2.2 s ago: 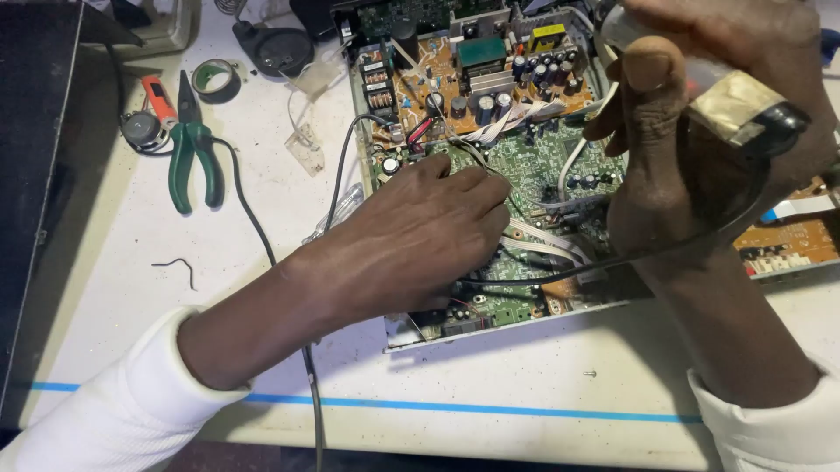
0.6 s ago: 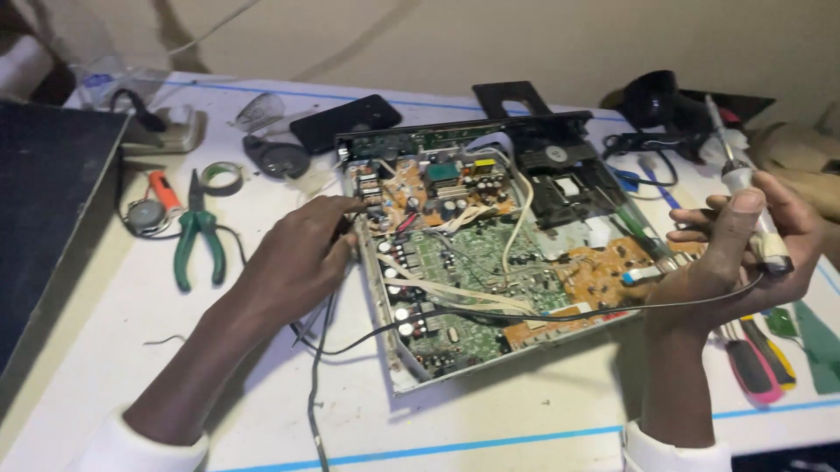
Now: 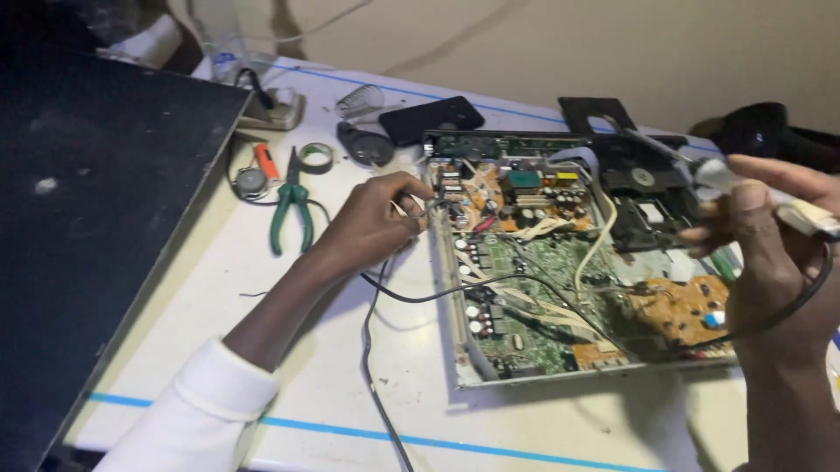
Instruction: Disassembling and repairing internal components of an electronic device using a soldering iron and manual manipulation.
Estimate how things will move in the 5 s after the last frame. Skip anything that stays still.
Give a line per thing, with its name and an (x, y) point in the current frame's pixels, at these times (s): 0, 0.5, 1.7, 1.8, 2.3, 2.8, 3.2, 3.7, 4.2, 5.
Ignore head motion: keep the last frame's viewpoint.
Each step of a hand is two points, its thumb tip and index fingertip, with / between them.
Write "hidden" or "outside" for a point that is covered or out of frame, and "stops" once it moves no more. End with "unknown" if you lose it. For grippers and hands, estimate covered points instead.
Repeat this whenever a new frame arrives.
soldering iron: (735, 184) (435, 60) (364, 91) stops
left hand: (414, 214)/(434, 202) (409, 218)/(387, 220) (414, 208)/(411, 186) (413, 208)/(413, 189) (472, 238)/(469, 218) (521, 258)/(469, 280) (542, 221)/(497, 251) (549, 225)/(504, 264) (543, 231)/(493, 264) (540, 230)/(494, 266)
right hand: (749, 180)/(739, 160) (407, 31)/(412, 62) (569, 362)/(572, 359) (570, 361)/(576, 359) (604, 374)/(609, 361) (612, 375)/(636, 357) (664, 379)/(681, 347) (750, 328)/(734, 296) (734, 316)/(737, 317) (743, 318)/(737, 303)

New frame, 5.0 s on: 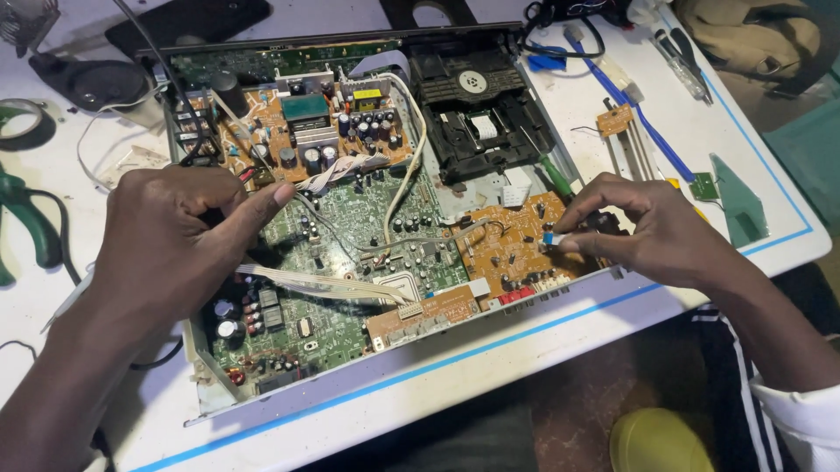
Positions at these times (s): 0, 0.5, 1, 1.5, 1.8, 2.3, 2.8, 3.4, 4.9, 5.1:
right hand: (568, 246)/(564, 230) (566, 263)/(561, 242) (567, 259)/(557, 245) (567, 261)/(554, 243) (569, 261)/(556, 246) (581, 254)/(556, 248) (568, 258)/(550, 251) (563, 261)/(548, 256) (558, 263)/(541, 233) (549, 262)/(547, 242)

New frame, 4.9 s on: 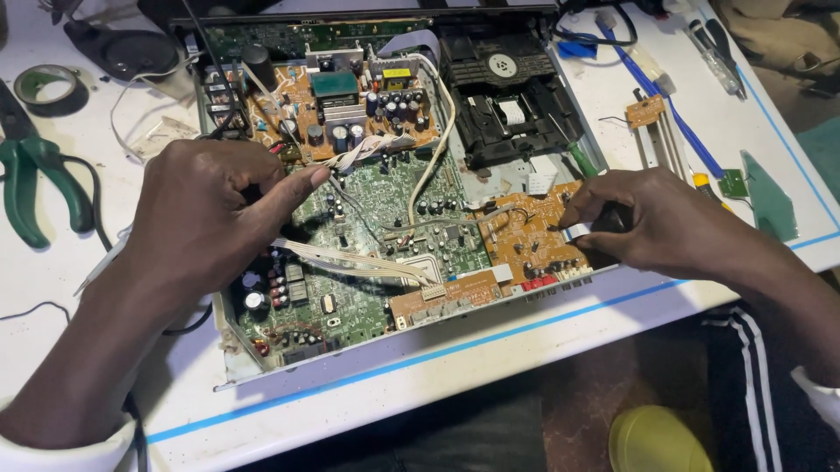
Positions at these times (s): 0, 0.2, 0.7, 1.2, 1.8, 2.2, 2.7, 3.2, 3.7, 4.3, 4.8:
aluminium heatsink with small orange board: (659, 136) (659, 136) (659, 136) (659, 136) (659, 136) (659, 136) (659, 136) (659, 136) (669, 141) (497, 152) (258, 103)
short flat ribbon cable with blue tip: (575, 232) (573, 233) (583, 231) (592, 229) (592, 229) (592, 229) (592, 229) (592, 229) (592, 229) hidden hidden
left hand: (321, 173)/(255, 226) (321, 175)/(238, 222) (321, 176)/(243, 224) (326, 177)/(272, 230) (348, 238)/(331, 229) (334, 279)/(326, 285) (365, 239)/(359, 244) (393, 208)/(415, 144) (352, 194)/(362, 182) (313, 159)/(332, 111) (190, 86)/outside
right hand: (583, 252)/(567, 221) (575, 250)/(573, 231) (568, 251)/(566, 241) (621, 223)/(615, 190) (620, 335)/(603, 282) unknown

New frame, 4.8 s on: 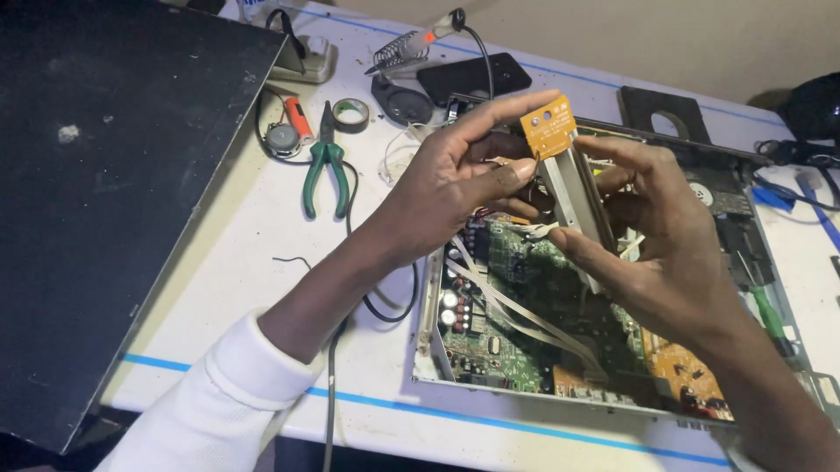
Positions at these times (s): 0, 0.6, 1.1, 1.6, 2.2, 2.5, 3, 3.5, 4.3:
aluminium heatsink with small orange board: (572, 194) (576, 214) (587, 178) (601, 192) (542, 238) (560, 222) (515, 280) (507, 316) (511, 293)
cream multi-wire cable: (518, 315) (518, 315) (518, 315) (518, 315) (534, 331) (535, 333) (529, 326) (533, 329) (535, 324)
left hand: (535, 171)/(557, 100) (558, 237)/(555, 203) (562, 245)/(558, 171) (533, 315)/(524, 281) (503, 317)/(519, 317) (505, 322)/(518, 321) (499, 311)/(527, 308) (521, 307)/(526, 297) (501, 255)/(511, 225)
right hand: (560, 242)/(585, 147) (589, 217)/(578, 178) (614, 202)/(619, 156) (594, 217)/(603, 195) (538, 264)/(534, 221) (548, 241)/(556, 209) (520, 295)/(520, 270) (529, 305)/(535, 292) (518, 297)/(533, 284)

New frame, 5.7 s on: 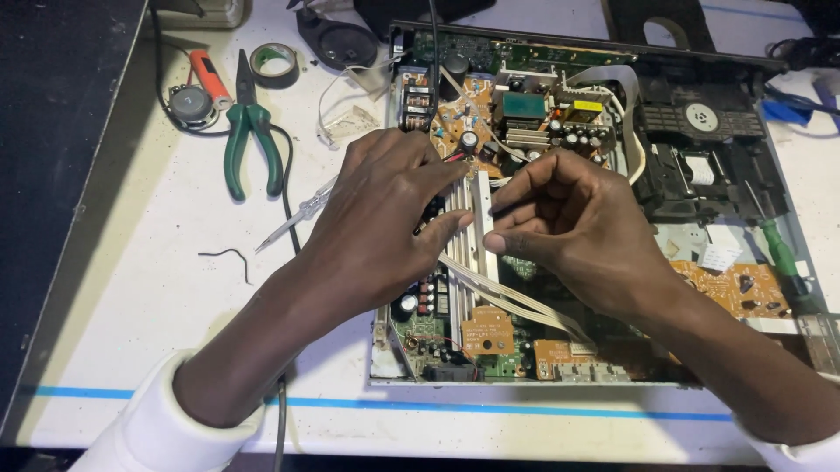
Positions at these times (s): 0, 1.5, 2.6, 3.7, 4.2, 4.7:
left hand: (468, 224)/(468, 169) (493, 305)/(509, 296) (496, 308)/(504, 299) (499, 277)/(497, 261) (479, 232)/(465, 179) (465, 211)/(458, 185)
right hand: (486, 249)/(503, 204) (543, 328)/(552, 307) (532, 321)/(525, 294) (574, 355)/(555, 327) (680, 391)/(708, 369) (794, 358)/(784, 346)

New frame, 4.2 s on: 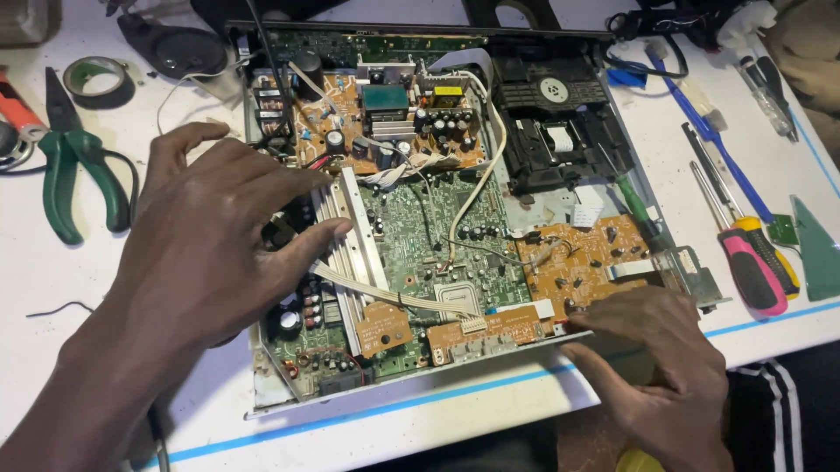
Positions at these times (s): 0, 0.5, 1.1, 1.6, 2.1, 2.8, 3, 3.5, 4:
wide white flat ribbon cable: (587, 207) (587, 207) (568, 199) (554, 200) (551, 207) (553, 199) (562, 188) hidden hidden
left hand: (347, 232)/(328, 181) (332, 214)/(321, 187) stops
right hand: (560, 345)/(579, 319) (636, 295)/(629, 286) (577, 194)/(568, 195) (563, 195)/(551, 186) (541, 230)/(529, 198) (554, 224)/(548, 192) (560, 211)/(552, 181) (621, 174)/(607, 134) (605, 184)/(599, 153)

